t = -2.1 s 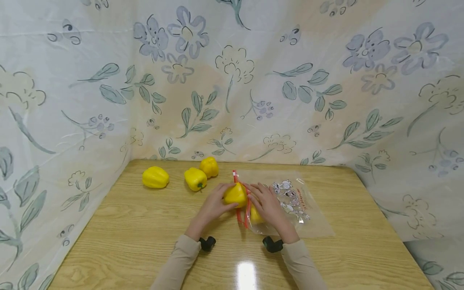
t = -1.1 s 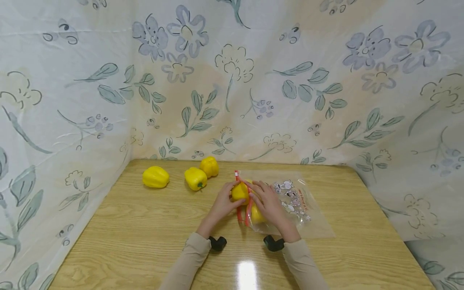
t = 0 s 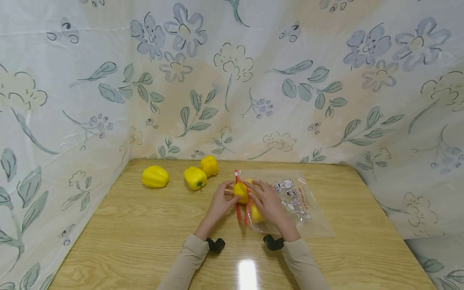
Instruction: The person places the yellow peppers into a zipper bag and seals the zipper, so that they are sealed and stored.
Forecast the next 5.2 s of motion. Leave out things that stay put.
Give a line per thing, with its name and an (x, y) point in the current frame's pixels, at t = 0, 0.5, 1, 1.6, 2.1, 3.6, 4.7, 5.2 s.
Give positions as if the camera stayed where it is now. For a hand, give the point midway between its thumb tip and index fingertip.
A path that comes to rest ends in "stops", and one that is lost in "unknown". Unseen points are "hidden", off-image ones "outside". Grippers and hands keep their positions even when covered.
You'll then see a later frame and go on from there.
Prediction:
yellow bell pepper: (242, 192) (245, 191) (249, 191) (253, 190) (258, 190) stops
left hand: (238, 189) (240, 189) (244, 191) (247, 192) (245, 193) (206, 185) (177, 180) (165, 177)

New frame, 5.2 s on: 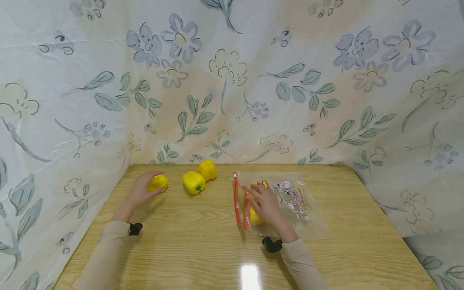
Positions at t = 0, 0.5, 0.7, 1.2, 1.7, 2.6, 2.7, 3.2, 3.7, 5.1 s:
long yellow bell pepper: (156, 182) (154, 182) (154, 182) (155, 182) (156, 182) (158, 181) (158, 181) (165, 184) (171, 189) (199, 195)
left hand: (163, 181) (154, 179) (153, 178) (156, 179) (156, 180) (156, 179) (157, 179) (164, 183) (169, 188) (198, 194)

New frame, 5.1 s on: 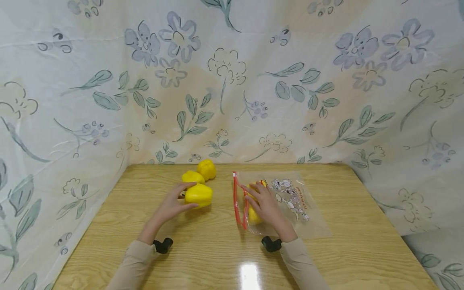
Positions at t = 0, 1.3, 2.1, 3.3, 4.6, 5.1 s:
long yellow bell pepper: (199, 196) (226, 205) (233, 207) (237, 208) (241, 207) (242, 207)
yellow bell pepper: (257, 214) (257, 214) (257, 214) (262, 216) (265, 217) (267, 216)
left hand: (198, 194) (226, 204) (234, 205) (239, 207) (242, 207) (243, 206)

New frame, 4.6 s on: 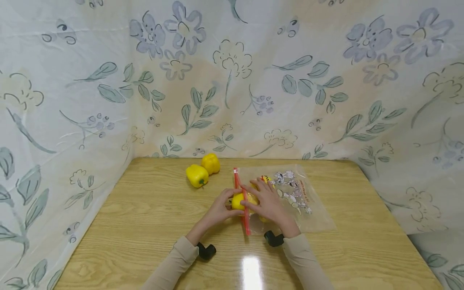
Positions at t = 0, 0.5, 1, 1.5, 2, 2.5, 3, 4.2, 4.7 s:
long yellow bell pepper: (244, 202) (245, 202) (246, 205) (250, 206) (254, 207) (255, 209) (256, 210) (260, 212) (261, 213)
yellow bell pepper: (268, 213) (270, 212) (273, 211) (281, 208) (285, 208) (286, 208) (287, 208) (290, 208) (291, 209)

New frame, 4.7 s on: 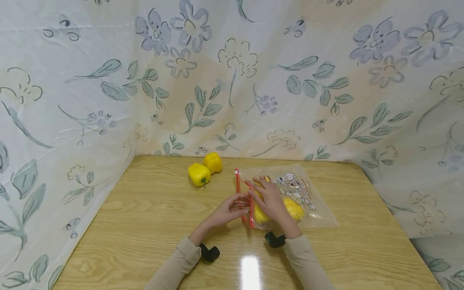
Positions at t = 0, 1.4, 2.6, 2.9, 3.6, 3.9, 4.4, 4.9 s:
left hand: (250, 205) (225, 195) (199, 180) (194, 177) (192, 173) (193, 173) stops

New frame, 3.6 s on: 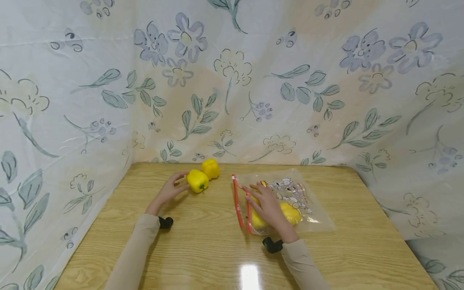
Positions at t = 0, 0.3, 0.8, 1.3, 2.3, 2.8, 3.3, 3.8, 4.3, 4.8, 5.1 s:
yellow bell pepper with green stem: (197, 180) (197, 180) (198, 182) (199, 183) (205, 188) (207, 190) (212, 191) (219, 194) (226, 198) (231, 198) (234, 199)
left hand: (190, 179) (190, 178) (192, 179) (193, 181) (199, 187) (200, 190) (204, 191) (212, 194) (219, 197) (226, 198) (229, 198)

